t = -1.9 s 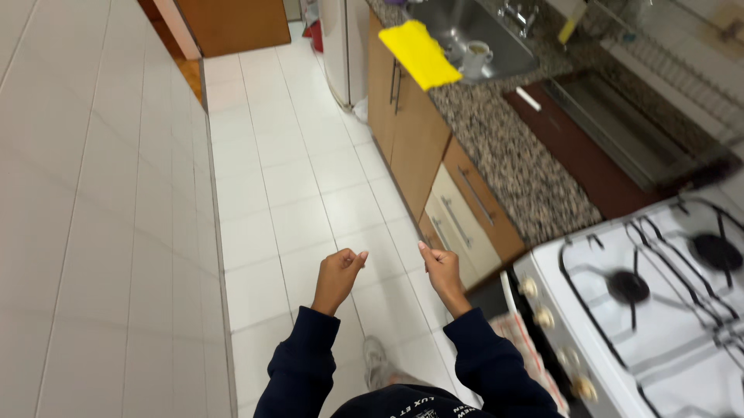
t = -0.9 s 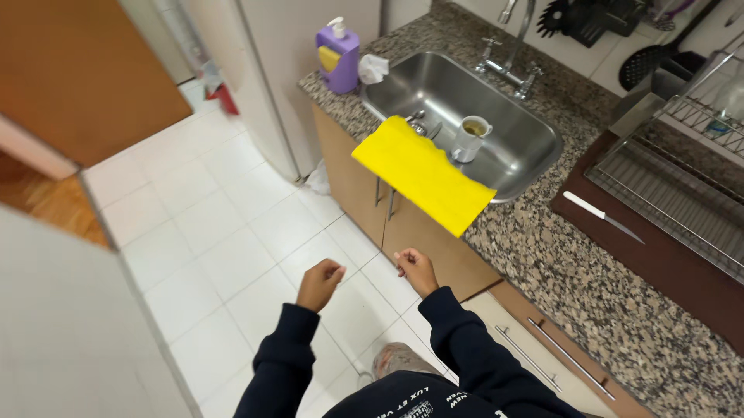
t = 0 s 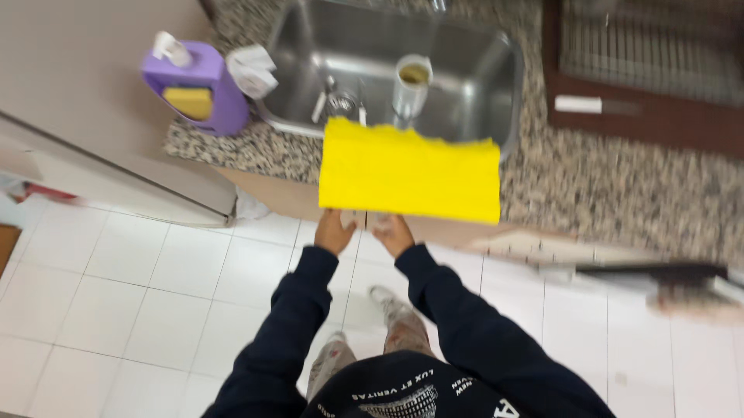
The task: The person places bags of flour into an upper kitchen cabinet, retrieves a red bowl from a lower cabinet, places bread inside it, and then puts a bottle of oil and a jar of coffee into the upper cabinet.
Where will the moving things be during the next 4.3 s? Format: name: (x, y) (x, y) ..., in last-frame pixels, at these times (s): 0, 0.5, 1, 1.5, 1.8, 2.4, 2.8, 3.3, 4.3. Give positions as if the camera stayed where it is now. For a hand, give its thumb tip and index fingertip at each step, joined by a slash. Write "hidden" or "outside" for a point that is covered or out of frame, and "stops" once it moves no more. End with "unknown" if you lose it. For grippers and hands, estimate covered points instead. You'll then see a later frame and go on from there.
wooden cabinet door: (296, 200) (287, 179) (280, 186) (242, 218) (228, 224) (229, 226) (215, 230) stops
wooden cabinet door: (436, 231) (446, 218) (455, 223) (491, 269) (505, 273) (508, 279) stops
left hand: (355, 220)/(345, 201) (368, 198)/(362, 181) (346, 231)/(339, 230) (237, 285)/(228, 290) (193, 303)/(181, 293) (212, 310)/(212, 284) (324, 288)/(324, 277) (363, 254)/(363, 247) (305, 199)/(297, 196)
right hand: (372, 229)/(380, 213) (364, 205)/(386, 183) (382, 257)/(391, 251) (494, 352)/(499, 357) (523, 382)/(537, 369) (458, 350)/(469, 341) (412, 302)/(413, 297) (407, 263)/(408, 259) (353, 247)/(355, 241)

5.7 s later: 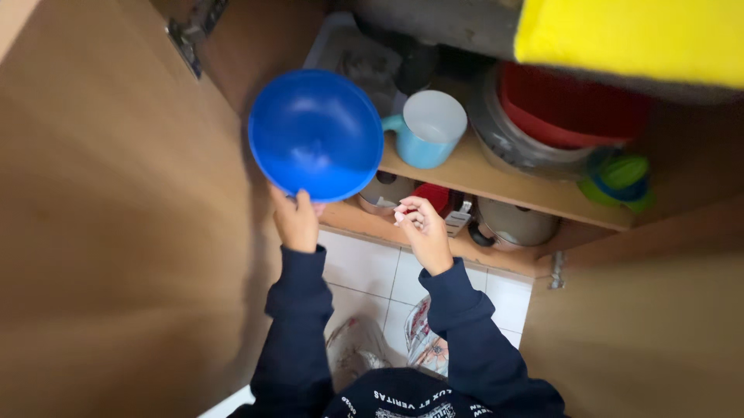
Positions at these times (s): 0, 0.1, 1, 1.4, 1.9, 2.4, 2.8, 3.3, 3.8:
round blue plastic bowl: (315, 135) (330, 159) (326, 79) (333, 67) stops
square red plastic bowl: (572, 107) (572, 107) (572, 107) (572, 107) (572, 107) (562, 106) (583, 172) (576, 222) (459, 182)
stack of clear bowls: (529, 142) (529, 142) (529, 142) (529, 142) (515, 127) (510, 164) (508, 242) (507, 298) (550, 173)
left hand: (302, 193)/(278, 176) (307, 210)/(282, 191) (311, 112)/(309, 117) (318, 95)/(320, 107) (399, 109)/(371, 99) (451, 118)/(435, 118) (514, 177)/(482, 170) (455, 205)/(469, 186) (359, 198)/(364, 181)
right hand: (399, 216)/(401, 202) (406, 219)/(412, 202) (473, 178)/(480, 168) (527, 166)/(534, 165) (537, 150)/(533, 151) (535, 198)/(544, 191) (532, 265)/(549, 244) (536, 292)/(548, 274) (545, 239)/(561, 224)

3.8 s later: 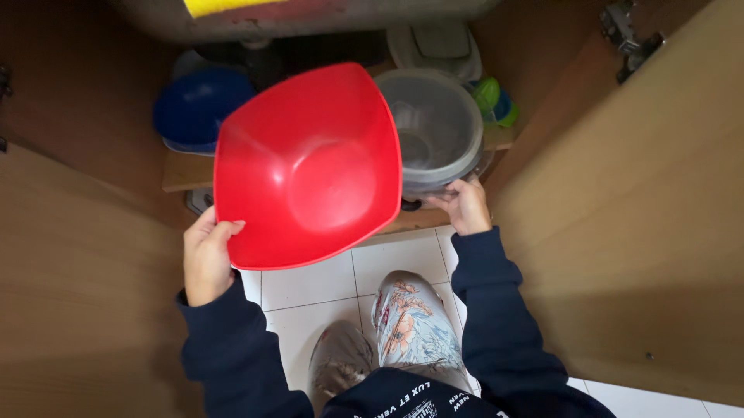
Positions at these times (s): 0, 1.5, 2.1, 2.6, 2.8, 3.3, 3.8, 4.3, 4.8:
wooden cabinet door: (87, 284) (87, 284) (122, 314) (160, 249) (162, 222) (147, 195) (95, 171) stops
wooden cabinet door: (628, 221) (628, 221) (628, 221) (628, 221) (628, 221) (628, 221) (628, 221) (539, 209) (469, 179)
square red plastic bowl: (309, 168) (322, 195) hidden hidden hidden hidden hidden hidden hidden
stack of clear bowls: (425, 131) (390, 77) hidden hidden hidden hidden hidden hidden hidden
left hand: (243, 220)/(242, 202) (221, 240)/(220, 229) outside (178, 238)/(205, 305) (239, 169)/(256, 223) (260, 100)/(291, 161) outside outside outside
right hand: (448, 188)/(458, 170) (433, 269)/(420, 209) (545, 220)/(459, 97) outside outside (712, 4)/outside outside (537, 279)/(548, 306) (358, 124)/(381, 149)

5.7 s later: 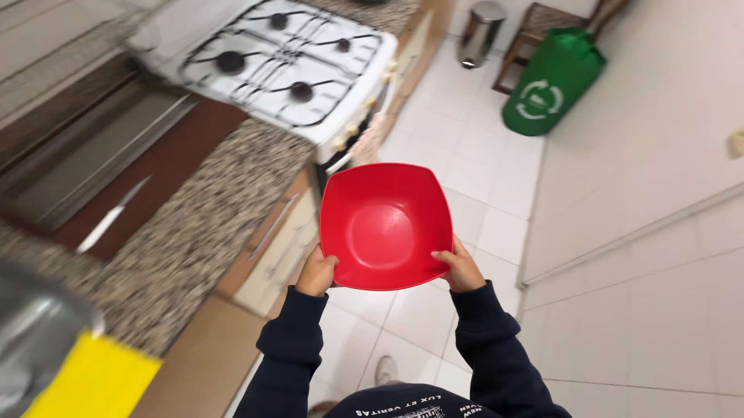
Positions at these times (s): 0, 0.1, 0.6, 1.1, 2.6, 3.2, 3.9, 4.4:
square red plastic bowl: (385, 226) (409, 210) (457, 111) (484, 46) outside outside outside outside
left hand: (332, 260)/(335, 244) (356, 240)/(357, 227) (419, 129)/(417, 122) (447, 64)/(442, 56) outside outside outside outside
right hand: (432, 252)/(439, 225) (453, 244)/(457, 215) (485, 158)/(488, 140) (505, 91)/(508, 80) outside outside outside outside

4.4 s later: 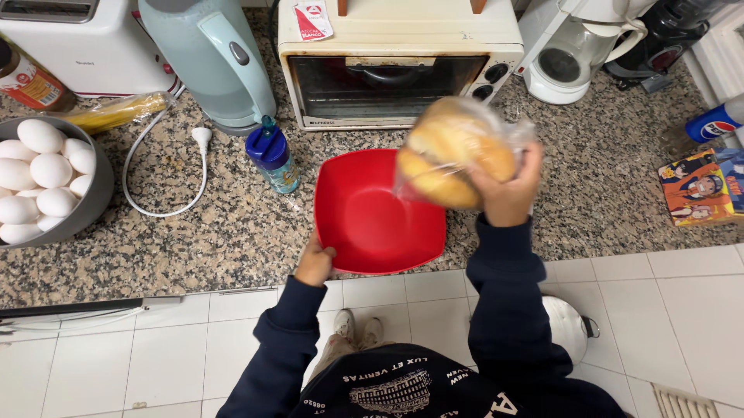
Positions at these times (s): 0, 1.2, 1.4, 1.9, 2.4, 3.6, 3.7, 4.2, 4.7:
square red plastic bowl: (379, 212) (411, 190) (411, 190) (411, 190) (411, 190) (439, 203) (463, 199) (547, 157) (533, 137)
clear bag of bread rolls: (457, 154) (412, 194) (419, 193) (409, 195) (449, 193) (460, 206) (483, 202) (573, 159) (559, 140)
white plastic bag: (518, 137) (498, 160) (497, 157) (498, 141) (383, 166) (402, 188) (424, 183) (510, 144) (501, 127)
left hand: (337, 256)/(336, 226) (386, 213)/(365, 170) (415, 208)/(399, 176) (418, 212)/(409, 191) (353, 173)/(336, 160) (396, 189)/(395, 192) (421, 188)/(418, 187) (510, 148)/(496, 144) (496, 127)/(478, 127)
right hand: (461, 160)/(512, 134) (468, 189)/(520, 159) (473, 185)/(518, 157) (486, 173)/(516, 139) (371, 198)/(399, 153) (477, 212)/(479, 199) (499, 208)/(503, 194) (583, 162)/(586, 147) (570, 142)/(573, 127)

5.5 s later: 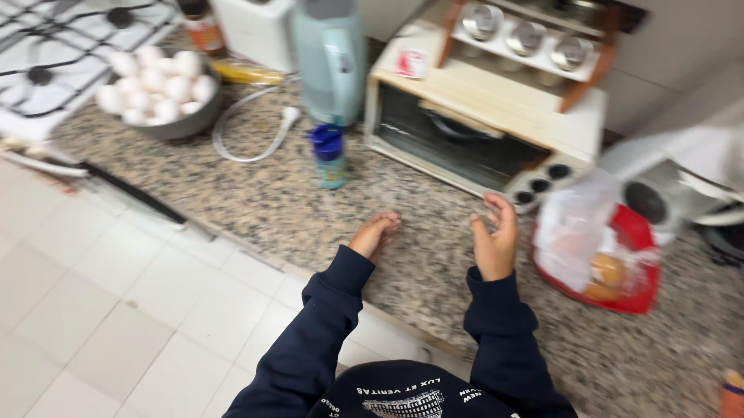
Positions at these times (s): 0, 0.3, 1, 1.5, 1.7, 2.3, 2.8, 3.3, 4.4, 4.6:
teal water bottle with blue lid: (329, 156) (329, 156) (366, 165) (419, 189) (404, 167) stops
light blue electric kettle: (331, 60) (331, 60) (331, 60) (331, 60) (331, 60) (341, 49) (363, 37) (351, 21) stops
white power cord with plug: (289, 116) (289, 116) (289, 116) (298, 119) (299, 121) (286, 81) (286, 81) (286, 81) (338, 84) (340, 89)
left hand: (396, 223)/(397, 217) (304, 220)/(307, 215) (297, 153)/(299, 152) (306, 127)/(308, 130) (305, 107)/(308, 114) (312, 57)/(318, 76) (330, 63)/(332, 80) (295, 107)/(290, 99) (268, 89)/(273, 83) (179, 54)/(174, 33)
right hand: (475, 218)/(488, 198) (341, 203)/(369, 178) (344, 171)/(383, 151) (400, 191)/(441, 182) (391, 168)/(428, 178) (322, 107)/(357, 107) (364, 106)/(391, 102) (324, 117)/(336, 126) (287, 97)/(301, 79) (260, 89)/(264, 59)

